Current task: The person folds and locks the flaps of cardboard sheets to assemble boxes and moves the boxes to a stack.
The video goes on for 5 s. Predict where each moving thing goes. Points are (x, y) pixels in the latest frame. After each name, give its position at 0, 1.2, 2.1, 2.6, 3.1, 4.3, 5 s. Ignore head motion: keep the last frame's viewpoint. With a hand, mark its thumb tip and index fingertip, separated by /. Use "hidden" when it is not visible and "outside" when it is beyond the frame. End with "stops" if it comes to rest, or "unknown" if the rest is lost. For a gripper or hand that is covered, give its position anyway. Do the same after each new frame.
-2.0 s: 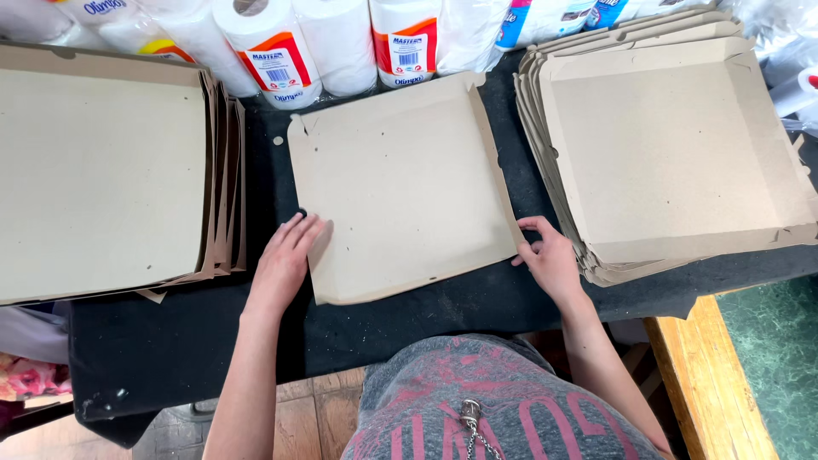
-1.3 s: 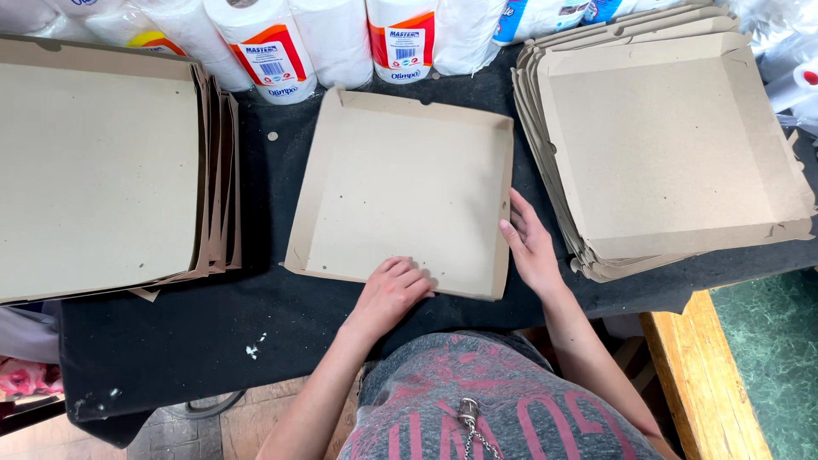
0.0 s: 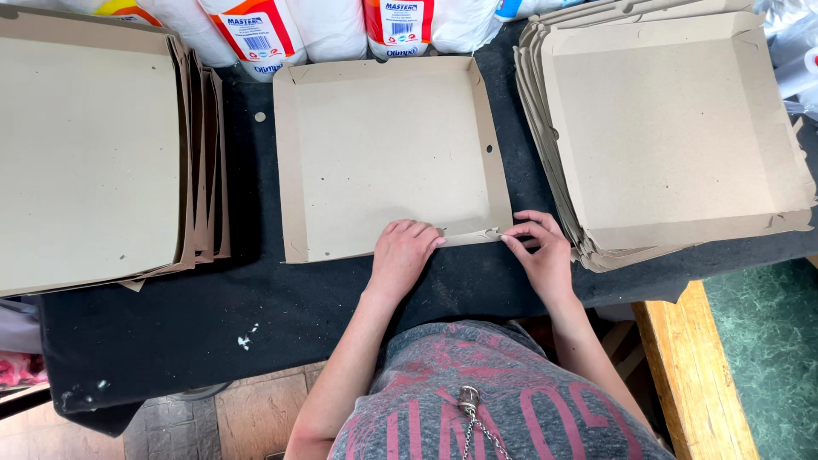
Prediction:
brown cardboard box tray: (389, 160) (400, 185) (397, 162) (397, 155) (396, 154) (409, 185) (384, 158)
left hand: (443, 239)/(433, 242) (322, 222)/(325, 212) (419, 255)/(409, 255) (425, 242)/(414, 244) (426, 241)/(416, 244) (404, 284)/(398, 278) (437, 246)/(422, 242)
right hand: (505, 235)/(509, 231) (531, 226)/(524, 209) (512, 213)/(502, 184) (503, 233)/(509, 217) (492, 233)/(495, 230) (502, 222)/(531, 182) (485, 249)/(488, 214)

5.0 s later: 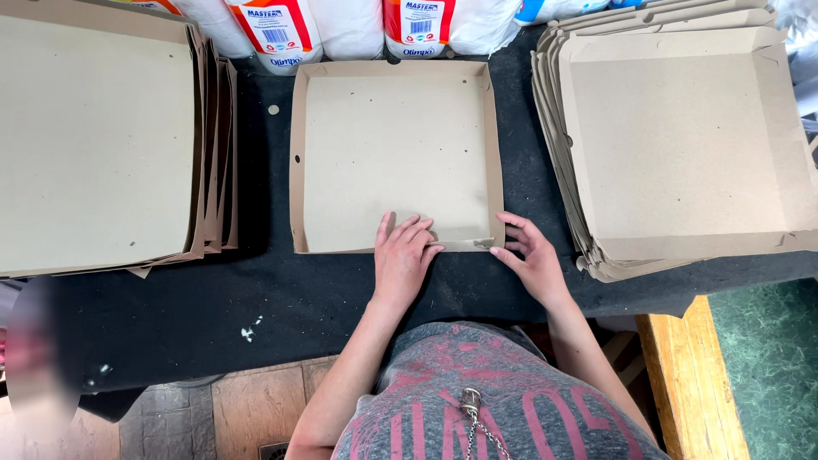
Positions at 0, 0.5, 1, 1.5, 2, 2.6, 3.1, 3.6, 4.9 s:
brown cardboard box tray: (396, 157) (396, 158) (396, 156) (406, 176) (311, 149) (24, 117) (45, 128) (64, 138) (64, 138)
left hand: (445, 248)/(430, 243) (445, 249)/(431, 245) (445, 250)/(431, 248) (398, 267)/(384, 254) (277, 287)/(201, 280) outside unknown
right hand: (493, 254)/(498, 218) (491, 249)/(495, 246) (484, 249)/(490, 248) (509, 238)/(505, 210) (466, 267)/(467, 212) (495, 248)/(505, 205) (495, 244)/(504, 202) (499, 246)/(508, 205) (526, 234)/(525, 200)

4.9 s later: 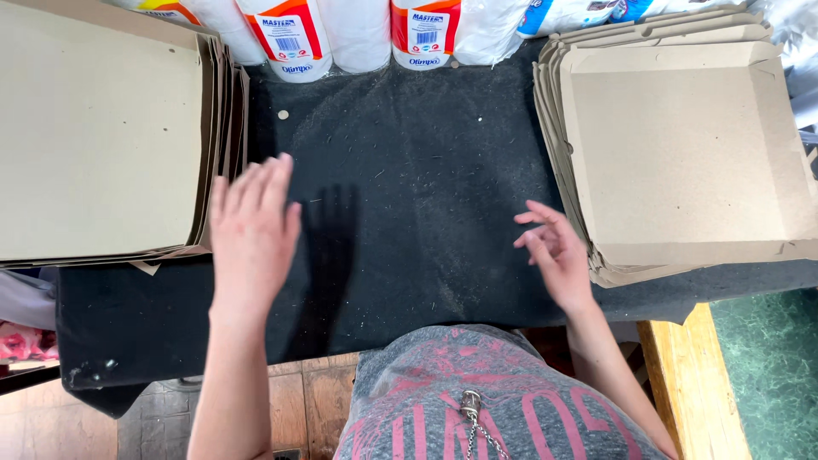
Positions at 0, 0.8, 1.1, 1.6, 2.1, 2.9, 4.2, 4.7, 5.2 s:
brown cardboard box tray: (683, 149) (690, 147) (690, 138) (582, 193) (572, 208) (454, 178) (436, 156) (432, 155) (430, 176)
left hand: (284, 211)/(275, 157) (436, 300)/(448, 276) (443, 293)/(456, 272) (441, 250)/(444, 199) (472, 239)/(465, 245) (398, 285)/(399, 282) (412, 251)/(405, 247) (412, 252)/(407, 251) (426, 277)/(420, 277)
right hand: (528, 236)/(527, 203) (595, 192)/(606, 178) (605, 194)/(600, 202) (542, 288)/(538, 288) (650, 283)/(703, 265) (566, 213)/(579, 187) (547, 249)/(543, 249) (526, 247)/(531, 247) (544, 233)/(558, 215)

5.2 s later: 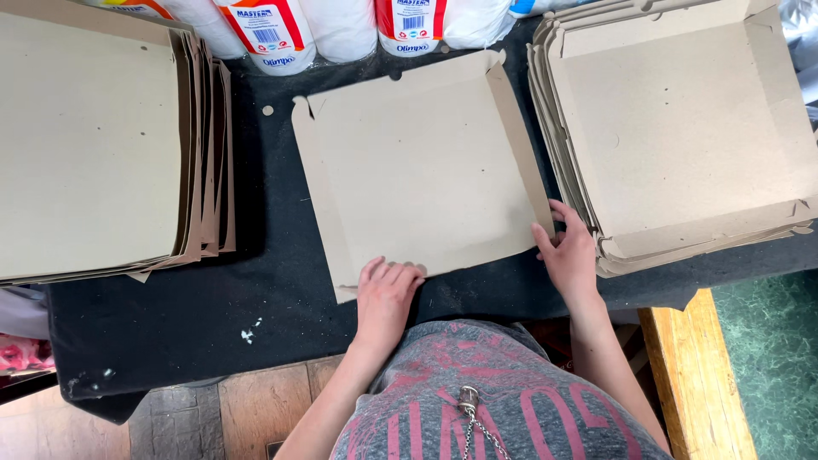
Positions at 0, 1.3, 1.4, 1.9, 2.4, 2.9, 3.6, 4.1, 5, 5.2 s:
brown cardboard box tray: (419, 172) (407, 162) (408, 161) (410, 161) (408, 160) (410, 172) (396, 202) (399, 184) (413, 151) (412, 152)
left hand: (420, 275)/(414, 274) (431, 257)/(413, 257) (434, 253)/(415, 255) (430, 248)/(413, 250) (432, 251)/(414, 253) (445, 269)/(427, 269) (315, 255)/(332, 242) (348, 262)/(338, 254) (416, 244)/(397, 245) (416, 243)/(398, 245)
right hand: (539, 225)/(554, 205) (531, 248)/(510, 211) (529, 258)/(512, 221) (530, 251)/(531, 246) (518, 249)/(522, 243) (518, 240)/(533, 231) (534, 207)/(527, 193) (518, 204)/(521, 171) (524, 240)/(529, 238) (514, 241)/(521, 238)

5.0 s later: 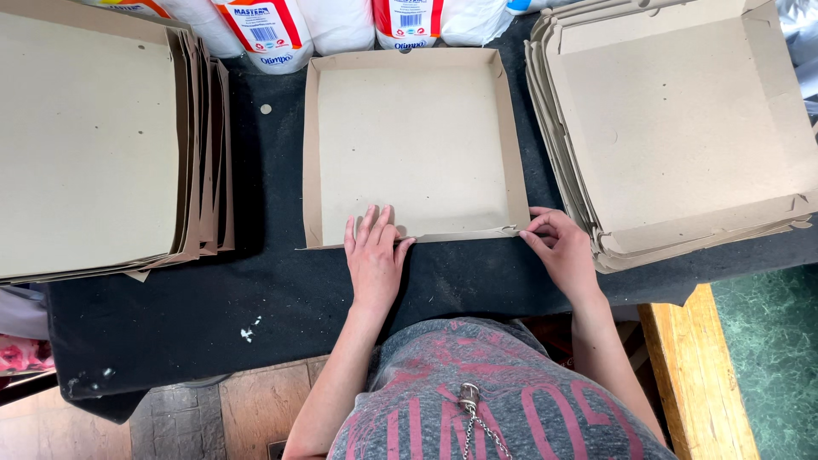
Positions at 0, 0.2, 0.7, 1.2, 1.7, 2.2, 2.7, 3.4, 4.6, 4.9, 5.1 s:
brown cardboard box tray: (412, 147) (411, 148) (407, 153) (390, 185) (387, 162) (389, 160) (387, 158) (388, 144) (129, 143) (14, 142) (14, 142)
left hand: (415, 239)/(396, 241) (416, 239)/(398, 241) (419, 250)/(403, 251) (316, 260)/(334, 246) (433, 255)/(419, 254) (438, 250)/(423, 250) (439, 250)/(423, 250) (358, 272)/(259, 286) unknown
right hand: (524, 234)/(529, 232) (514, 236)/(520, 232) (513, 230)/(518, 230) (522, 206)/(534, 175) (515, 243)/(497, 212) (511, 237)/(513, 231) (498, 238)/(500, 236) (505, 250)/(499, 217) (462, 258)/(447, 230) (455, 254)/(441, 228) (452, 253)/(437, 230)

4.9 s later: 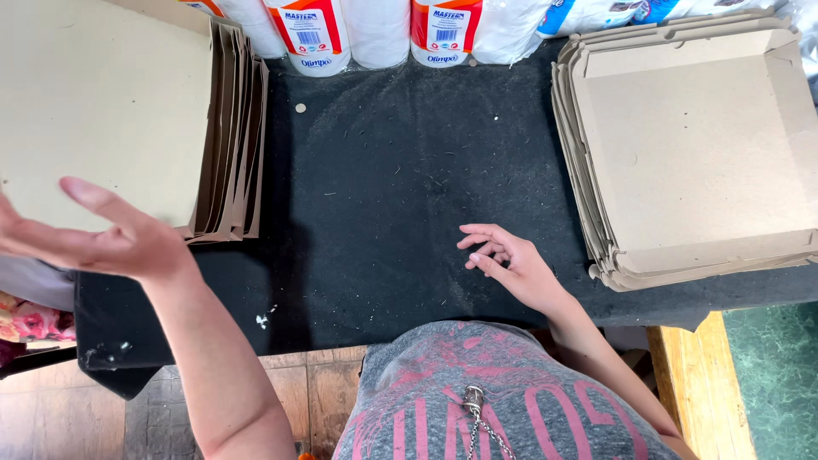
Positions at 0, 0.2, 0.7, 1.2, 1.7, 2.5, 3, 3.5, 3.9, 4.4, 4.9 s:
brown cardboard box tray: (87, 110) (87, 110) (67, 112) (82, 118) (106, 117) stops
unfolded brown cardboard box sheet: (698, 151) (698, 151) (698, 151) (698, 151) (698, 151) (698, 151) (704, 149) (718, 144) (634, 186) (628, 203) (620, 178)
left hand: (58, 180)/outside (212, 147)/(191, 116) (222, 164)/(195, 139) (238, 184)/(215, 129) (291, 185)/(279, 134) (437, 267)/(447, 245) (440, 266)/(450, 246) (443, 268)/(454, 249) (450, 222)/(452, 190) (480, 174)/(487, 152) (429, 216)/(444, 193)
right hand: (474, 257)/(462, 232) (472, 256)/(457, 233) (482, 262)/(470, 237) (476, 264)/(464, 240) (518, 237)/(510, 212) (600, 199)/(615, 182) (603, 192)/(613, 183) (651, 195)/(641, 194) (599, 278)/(593, 277) (685, 299)/(718, 298) (685, 286)/(700, 309)

